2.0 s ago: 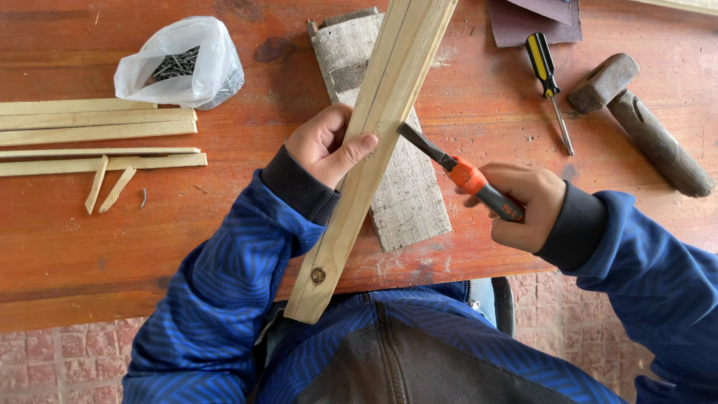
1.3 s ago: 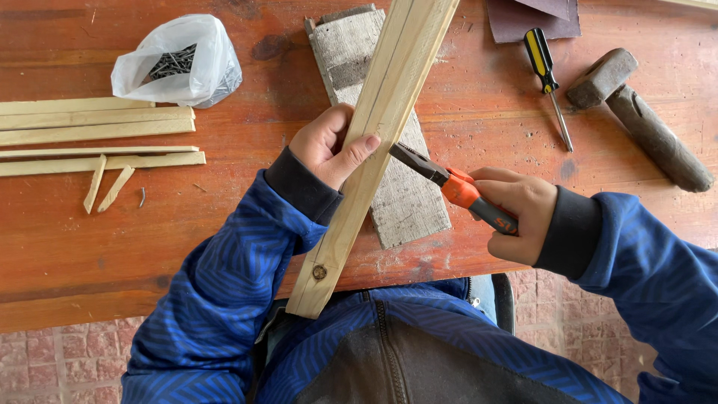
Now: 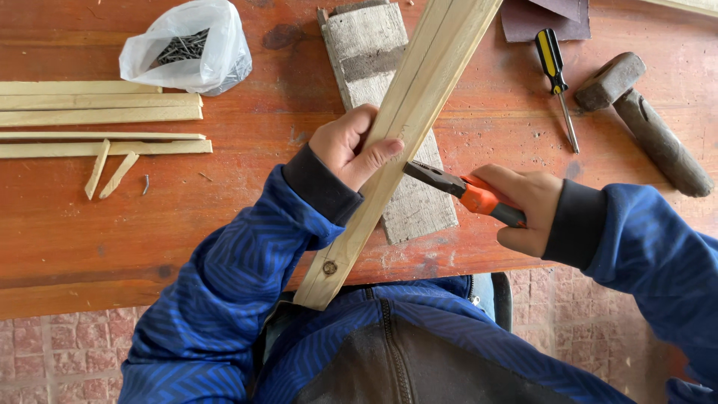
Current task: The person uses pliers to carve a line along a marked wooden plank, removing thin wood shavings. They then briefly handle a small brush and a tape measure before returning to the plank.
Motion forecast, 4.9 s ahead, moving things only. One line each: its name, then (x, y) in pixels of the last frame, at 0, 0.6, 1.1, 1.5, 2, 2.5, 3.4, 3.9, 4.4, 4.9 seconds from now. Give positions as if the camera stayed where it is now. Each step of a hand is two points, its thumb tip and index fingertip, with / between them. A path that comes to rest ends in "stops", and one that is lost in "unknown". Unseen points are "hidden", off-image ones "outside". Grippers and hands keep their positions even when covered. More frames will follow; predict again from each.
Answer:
pencil-marked wooden plank with a knot: (398, 129) (405, 138) (391, 132) (389, 135) (396, 136) (400, 137) (398, 137) (393, 144) (397, 147) (415, 165)
orange-handled pliers: (469, 193) (474, 209) (466, 193) (466, 192) (466, 195) (470, 197) (476, 191) (482, 182) (495, 172) (511, 188)
left hand: (399, 142)/(394, 135) (390, 142)/(401, 141) (396, 139)/(380, 137) (394, 133)/(387, 132) (397, 136)/(392, 135) (399, 141)/(397, 140) (404, 153)/(376, 151) (389, 136)/(397, 134) (398, 146)/(394, 146) (410, 171)/(403, 171)
right hand: (513, 229)/(476, 191) (514, 239)/(476, 195) (505, 232)/(481, 200) (507, 231)/(479, 195) (506, 236)/(484, 206) (513, 239)/(472, 191) (512, 239)/(492, 199) (523, 228)/(476, 185) (535, 226)/(494, 173) (535, 228)/(506, 182)

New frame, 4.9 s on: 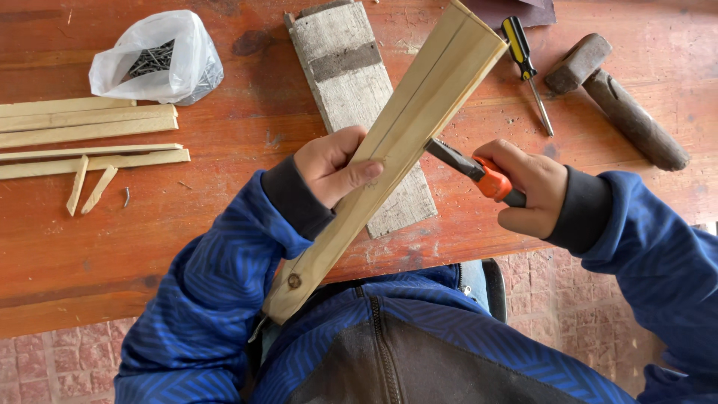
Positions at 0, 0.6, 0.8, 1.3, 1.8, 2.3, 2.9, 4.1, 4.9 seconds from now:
pencil-marked wooden plank with a knot: (384, 159) (384, 160) (381, 174) (397, 174) (436, 172) (499, 162) (398, 145) (329, 148) (330, 132)
orange-handled pliers: (485, 176) (516, 189) (519, 190) (542, 235) (616, 251) (601, 281) (512, 261) (442, 244) (423, 250)
long thin wood sliver: (424, 150) (460, 157) (465, 146) (527, 175) (652, 189) (615, 228) (560, 284) hidden hidden
left hand: (378, 166)/(374, 167) (375, 144)/(390, 152) (382, 144)/(400, 161) (396, 146)/(402, 159) (450, 143)/(441, 139) (503, 139)/(493, 157) (401, 156)/(391, 149) (330, 232)/(332, 219) (322, 178)/(324, 154)
right hand: (511, 213)/(480, 170) (541, 228)/(503, 187) (522, 235)/(498, 190) (522, 266)/(535, 237) (585, 267)/(588, 254) (580, 311)/(574, 301) (512, 312)/(504, 287) (483, 275)/(454, 255) (467, 275)/(430, 255)

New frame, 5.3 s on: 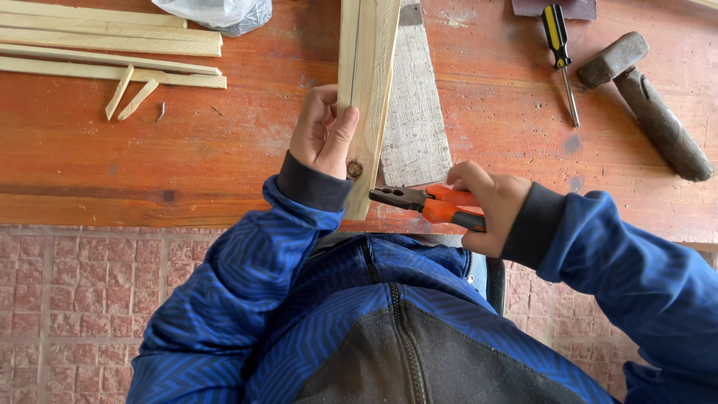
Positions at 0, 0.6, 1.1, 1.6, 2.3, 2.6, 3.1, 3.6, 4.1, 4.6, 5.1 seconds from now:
pencil-marked wooden plank with a knot: (367, 56) (350, 61) (341, 72) (334, 60) (384, 68) (441, 77) (440, 85) (448, 99) (448, 102) (441, 100) (441, 100)
orange-handled pliers: (430, 203) (413, 207) (418, 217) (440, 204) (535, 224) (565, 233) (555, 229) (463, 238) (462, 230) stops
short pointed wood splinter: hidden hidden (356, 207) (378, 191) (500, 176) (561, 179) (518, 174) stops
left hand: (350, 109)/(353, 102) (328, 110)/(342, 114) (322, 104)/(350, 126) (329, 90)/(337, 98) (373, 103)/(371, 123) (428, 107)/(419, 130) (427, 109)/(412, 136) (430, 133)/(410, 154) (426, 135)/(407, 158) (423, 133)/(404, 155) (434, 146)/(410, 150)
right hand: (470, 235)/(453, 188) (449, 233)/(426, 191) (456, 238)/(422, 197) (477, 233)/(451, 189) (539, 262)/(521, 229) (547, 274)/(543, 262) (564, 291)/(542, 268) (496, 280)/(476, 266) (492, 270)/(476, 258) (489, 264)/(484, 240) (487, 265)/(462, 215)

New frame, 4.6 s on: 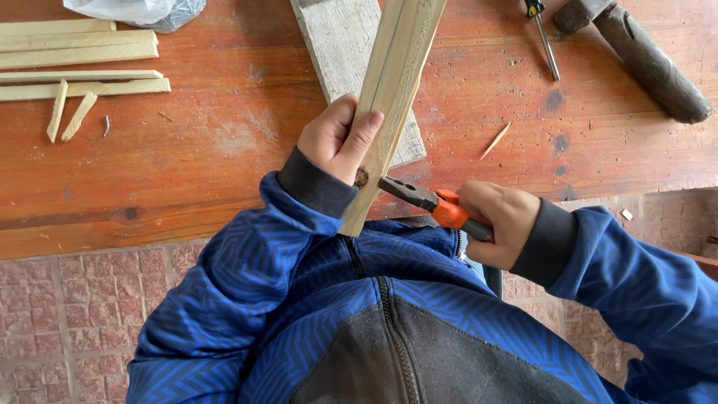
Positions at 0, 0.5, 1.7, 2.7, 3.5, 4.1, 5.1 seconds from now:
pencil-marked wooden plank with a knot: (395, 72) (395, 72) (390, 66) (395, 82) (408, 102) (403, 98) (410, 101)
orange-handled pliers: (440, 206) (442, 204) (540, 183) (445, 220) (440, 205) (434, 212) (435, 222)
left hand: (380, 112)/(365, 138) (394, 125)/(370, 132) (390, 104)/(387, 106) (391, 116)/(376, 135) (390, 144)/(374, 154) (388, 141)/(371, 151) (390, 149)/(368, 162)
right hand: (475, 239)/(467, 215) (472, 241)/(442, 191) (548, 230)/(542, 214) (509, 274)/(474, 253) (499, 259)/(474, 236) (490, 258)/(465, 237) (456, 249)/(425, 193)

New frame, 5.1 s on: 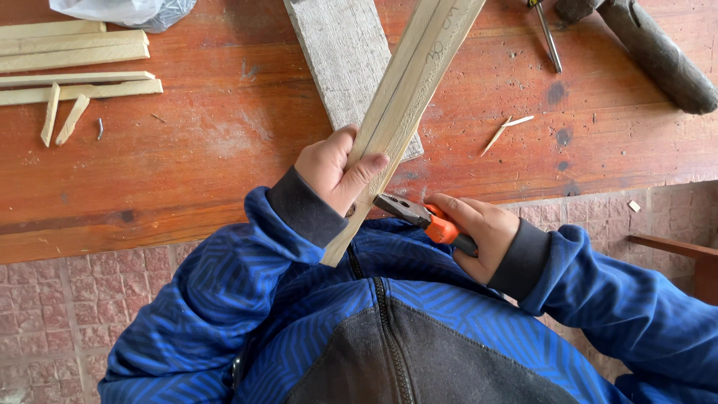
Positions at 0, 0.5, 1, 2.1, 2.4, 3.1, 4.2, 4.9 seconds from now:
pencil-marked wooden plank with a knot: (404, 101) (400, 103) (403, 112) (402, 113) (397, 117) (396, 127) stops
left hand: (384, 151)/(363, 164) (383, 148)/(366, 160) (390, 152)/(374, 168) (381, 161)/(356, 165) (380, 162)/(357, 168) (379, 169)/(353, 175) (377, 181)/(356, 181) (377, 172)/(352, 174)
right hand: (455, 249)/(422, 193) (459, 246)/(422, 193) (466, 255)/(420, 199) (478, 264)/(425, 202) (477, 265)/(426, 204) (454, 274)/(416, 210) (450, 265)/(411, 208) (461, 264)/(417, 202)

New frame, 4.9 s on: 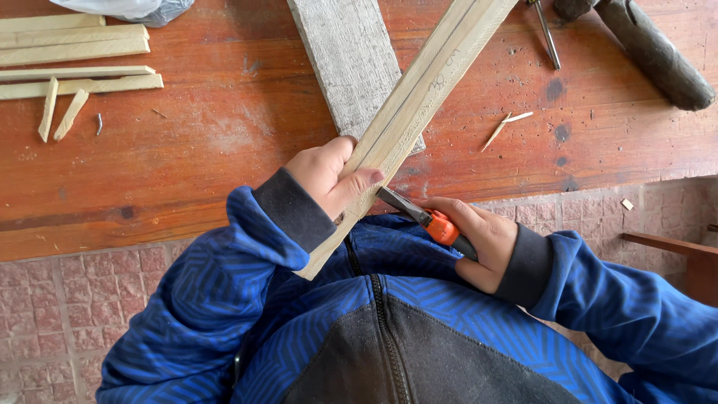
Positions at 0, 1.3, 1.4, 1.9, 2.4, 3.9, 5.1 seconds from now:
left hand: (379, 168)/(354, 170) (367, 179)/(348, 177) (366, 182)/(348, 179) (367, 177)/(351, 183) (364, 173)/(347, 172) (364, 171)/(346, 172) (378, 185)/(358, 178)
right hand: (462, 259)/(418, 198) (457, 263)/(435, 242) (453, 263)/(436, 242) (443, 261)/(433, 237) (450, 257)/(436, 232) (451, 253)/(439, 225) (451, 249)/(435, 220)

